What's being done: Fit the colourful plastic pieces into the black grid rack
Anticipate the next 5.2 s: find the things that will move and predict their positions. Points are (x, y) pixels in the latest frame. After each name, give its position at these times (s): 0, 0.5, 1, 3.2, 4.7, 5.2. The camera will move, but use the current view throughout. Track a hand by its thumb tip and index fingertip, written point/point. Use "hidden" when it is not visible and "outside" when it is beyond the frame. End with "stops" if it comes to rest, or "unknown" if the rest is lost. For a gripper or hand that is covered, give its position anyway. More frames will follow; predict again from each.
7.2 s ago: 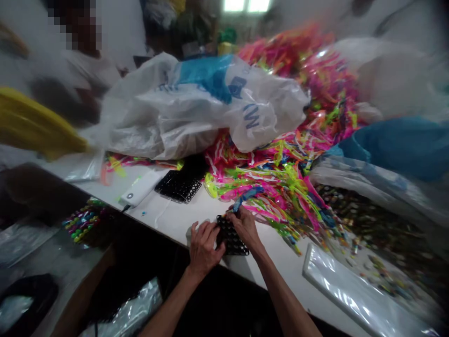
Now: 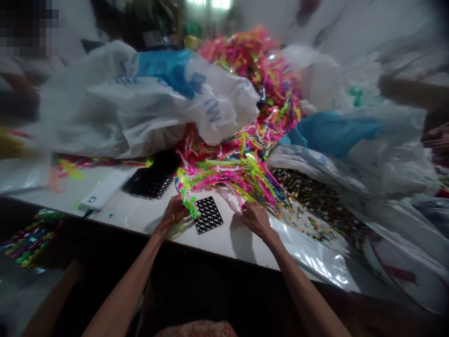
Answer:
pink plastic piece: (232, 198) (234, 207) (202, 222) hidden hidden hidden
right hand: (248, 215)/(244, 212) (210, 222)/(207, 216) (203, 222)/(197, 201) (242, 219)/(244, 223) unknown

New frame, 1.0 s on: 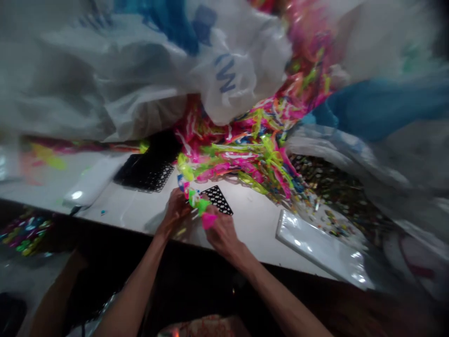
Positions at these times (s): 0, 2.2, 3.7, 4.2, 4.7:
right hand: (210, 219)/(203, 196) (254, 216)/(257, 221) unknown

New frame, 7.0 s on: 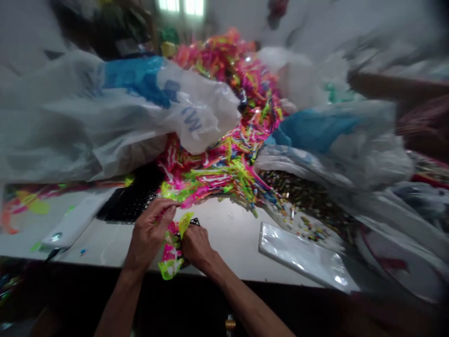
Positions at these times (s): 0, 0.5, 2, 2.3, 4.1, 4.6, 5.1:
yellow-green plastic piece: (185, 224) hidden (215, 212) stops
left hand: (176, 208)/(182, 203) (185, 230)/(192, 210) (176, 222)/(186, 222) (181, 220)/(187, 221) unknown
right hand: (185, 241)/(182, 240) (267, 189)/(268, 190) (203, 240)/(201, 224) (210, 241)/(203, 229) (187, 236)/(187, 236) (189, 236)/(187, 238) (220, 225)/(220, 224)

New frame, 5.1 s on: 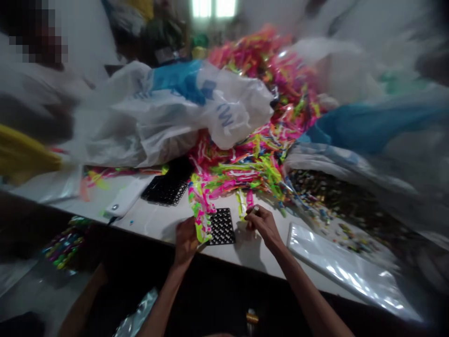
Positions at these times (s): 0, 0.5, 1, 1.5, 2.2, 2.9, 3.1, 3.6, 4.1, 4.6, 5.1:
yellow-green plastic piece: (241, 205) (246, 229) (255, 262) (250, 274) (251, 278) (255, 206) (231, 197) (233, 191) hidden hidden hidden
pink plastic piece: (250, 202) (258, 212) (262, 209) (262, 209) (262, 209) (262, 209) (262, 209) (262, 209) (262, 209) (238, 210) (226, 194)
left hand: (196, 228)/(199, 225) (247, 196)/(241, 194) (271, 235)/(269, 233) (279, 262)/(277, 261) (282, 262)/(278, 273) (251, 281)/(266, 261) (206, 197)/(201, 177) (216, 194)/(219, 183) (218, 190)/(220, 193) (216, 194)/(217, 204) (218, 192)/(220, 201)
right hand: (248, 217)/(248, 216) (270, 232)/(275, 237) (295, 239)/(292, 238) (289, 246)/(284, 251) (279, 251)/(280, 262) (255, 232)/(253, 233) (222, 213)/(220, 216) (220, 207)/(219, 201) (213, 213)/(207, 198) (256, 230)/(255, 228) (222, 216)/(220, 215)

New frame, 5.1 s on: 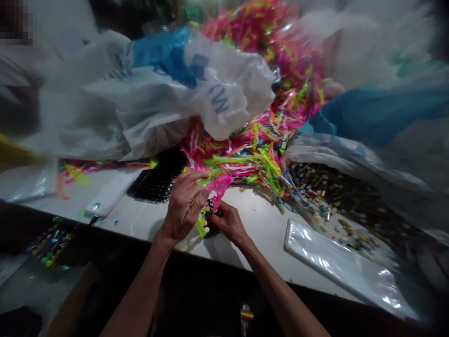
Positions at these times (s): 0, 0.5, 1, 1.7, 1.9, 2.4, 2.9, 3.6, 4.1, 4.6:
yellow-green plastic piece: hidden hidden hidden (258, 204) (237, 204) hidden hidden hidden hidden hidden
pale orange plastic piece: hidden hidden hidden hidden hidden hidden (254, 195) (260, 206) (259, 205) (259, 212)
left hand: (206, 192)/(209, 202) (202, 199)/(214, 188) (208, 204)/(218, 188) (205, 202)/(217, 190) (206, 201)/(217, 189) (210, 200)/(219, 185) (209, 202)/(216, 193) (264, 246)/(278, 230) (271, 208)/(265, 212) (275, 227)/(266, 226)
right hand: (214, 215)/(212, 214) (256, 200)/(257, 194) (285, 182)/(280, 182) (223, 215)/(228, 217) (211, 221)/(214, 218) (216, 220)/(214, 219) (272, 211)/(270, 212) (272, 231)/(268, 226) (270, 227)/(264, 225) (278, 247)/(272, 245)

